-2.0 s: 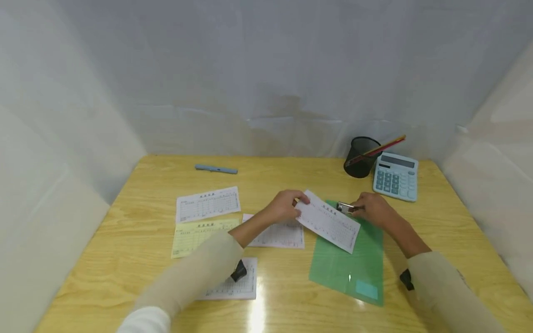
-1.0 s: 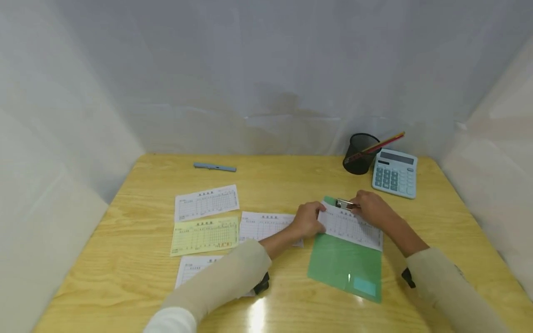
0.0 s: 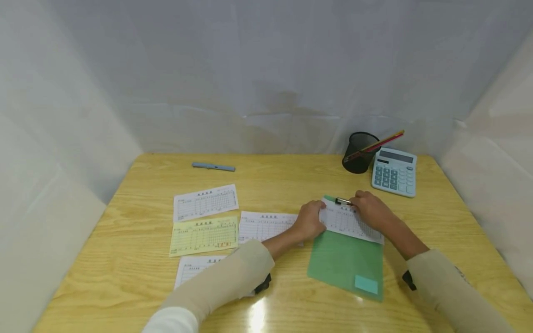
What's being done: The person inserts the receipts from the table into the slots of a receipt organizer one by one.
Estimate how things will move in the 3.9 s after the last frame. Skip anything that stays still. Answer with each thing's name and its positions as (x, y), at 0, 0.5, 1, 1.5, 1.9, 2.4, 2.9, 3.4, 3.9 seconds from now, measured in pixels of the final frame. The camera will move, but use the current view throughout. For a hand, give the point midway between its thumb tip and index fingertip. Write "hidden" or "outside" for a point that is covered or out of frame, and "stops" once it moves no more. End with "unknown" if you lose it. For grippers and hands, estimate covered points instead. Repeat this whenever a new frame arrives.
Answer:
left hand: (314, 214) (316, 211) (318, 211) (307, 205) (277, 208) (247, 217) (247, 225) (249, 222) (247, 213)

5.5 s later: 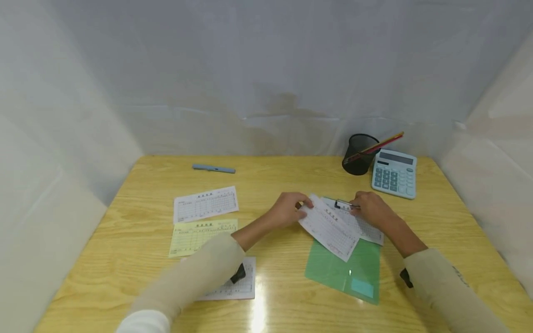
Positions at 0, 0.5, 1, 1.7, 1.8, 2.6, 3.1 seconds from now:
pale pink paper receipt: (331, 228) (344, 234) (349, 231) (350, 228) (350, 228) (352, 221) (350, 220)
left hand: (301, 210) (314, 221) (319, 222) (319, 221) (319, 221) (322, 218) (317, 215)

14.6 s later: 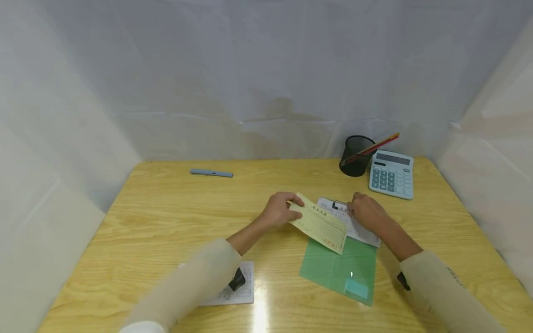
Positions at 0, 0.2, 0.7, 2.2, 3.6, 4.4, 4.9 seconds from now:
yellow paper receipt: hidden (327, 226) (341, 230) (347, 222) stops
white paper receipt: (227, 292) (227, 292) (227, 292) (227, 292) (227, 292) (227, 292) (213, 284)

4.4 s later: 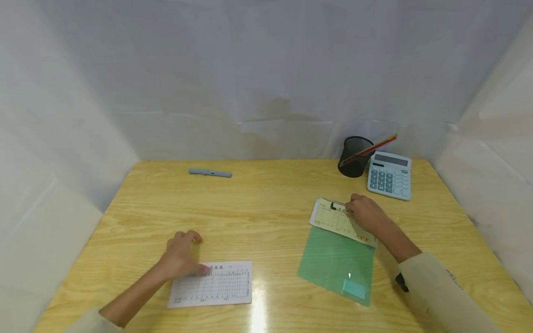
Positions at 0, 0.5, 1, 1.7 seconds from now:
white paper receipt: (212, 284) (209, 286) (208, 281) (224, 254)
left hand: (201, 252) (186, 271) (184, 273) (200, 242)

